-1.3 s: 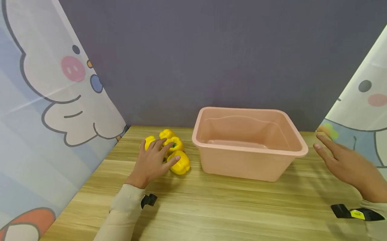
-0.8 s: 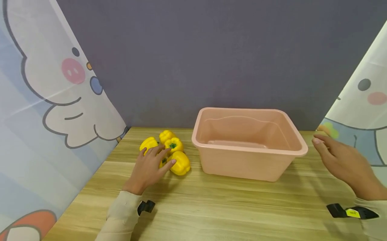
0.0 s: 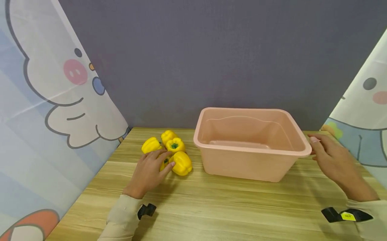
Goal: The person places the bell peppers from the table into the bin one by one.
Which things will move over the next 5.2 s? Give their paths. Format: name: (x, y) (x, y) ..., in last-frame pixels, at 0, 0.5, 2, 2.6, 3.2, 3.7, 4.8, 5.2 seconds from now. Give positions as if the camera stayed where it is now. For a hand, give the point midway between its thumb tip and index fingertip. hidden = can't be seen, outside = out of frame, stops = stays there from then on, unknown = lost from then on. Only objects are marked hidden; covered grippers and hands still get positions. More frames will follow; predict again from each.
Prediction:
left hand: (171, 161) (170, 161) (160, 162) (160, 166) (158, 165) (159, 165) (154, 160) (155, 159)
right hand: (316, 137) (315, 136) (302, 139) stops

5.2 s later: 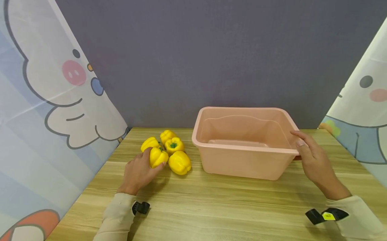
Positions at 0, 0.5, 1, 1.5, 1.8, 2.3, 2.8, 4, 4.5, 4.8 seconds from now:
yellow bell pepper: (158, 157) (157, 156) (158, 154) (161, 153) (163, 151) (165, 145) (168, 144) (177, 134) (181, 130) (186, 127)
left hand: (154, 158) (154, 157) (154, 155) (158, 153) (160, 150) (163, 145) (165, 142) (174, 130) (179, 126) (184, 122)

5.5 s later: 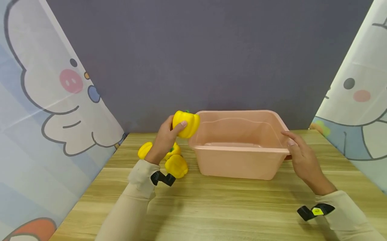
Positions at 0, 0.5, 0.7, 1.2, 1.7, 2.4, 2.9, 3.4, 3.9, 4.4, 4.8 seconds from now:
yellow bell pepper: (186, 125) (196, 126) (200, 128) (205, 125) (213, 125) (222, 130) (228, 125) (228, 125) (234, 125) (238, 126) (237, 143)
left hand: (184, 120) (196, 123) (201, 125) (206, 122) (217, 124) (227, 133) (233, 127) (235, 127) (240, 127) (245, 128) (246, 118)

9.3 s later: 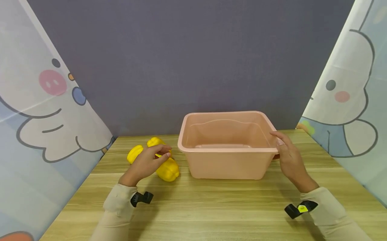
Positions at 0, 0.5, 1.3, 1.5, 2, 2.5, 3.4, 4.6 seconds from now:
yellow bell pepper: (167, 169) (167, 169) (167, 169) (167, 169) (168, 169) (168, 169) (170, 169) (168, 159)
left hand: (170, 153) (166, 160) (167, 168) (168, 170) (170, 171) (170, 171) (171, 171) (168, 156)

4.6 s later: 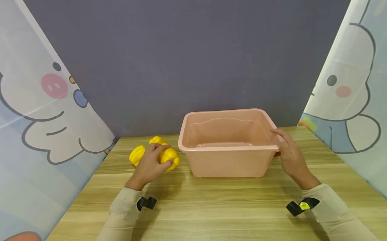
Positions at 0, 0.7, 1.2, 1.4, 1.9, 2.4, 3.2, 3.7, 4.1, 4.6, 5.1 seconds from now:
yellow bell pepper: (168, 159) (165, 153) (163, 150) (162, 147) (163, 146) (163, 143) (167, 136) (171, 133) (172, 130) (177, 125) (184, 125)
left hand: (169, 156) (165, 150) (162, 145) (161, 144) (161, 142) (160, 138) (164, 130) (170, 126) (171, 123) (177, 117) (186, 117)

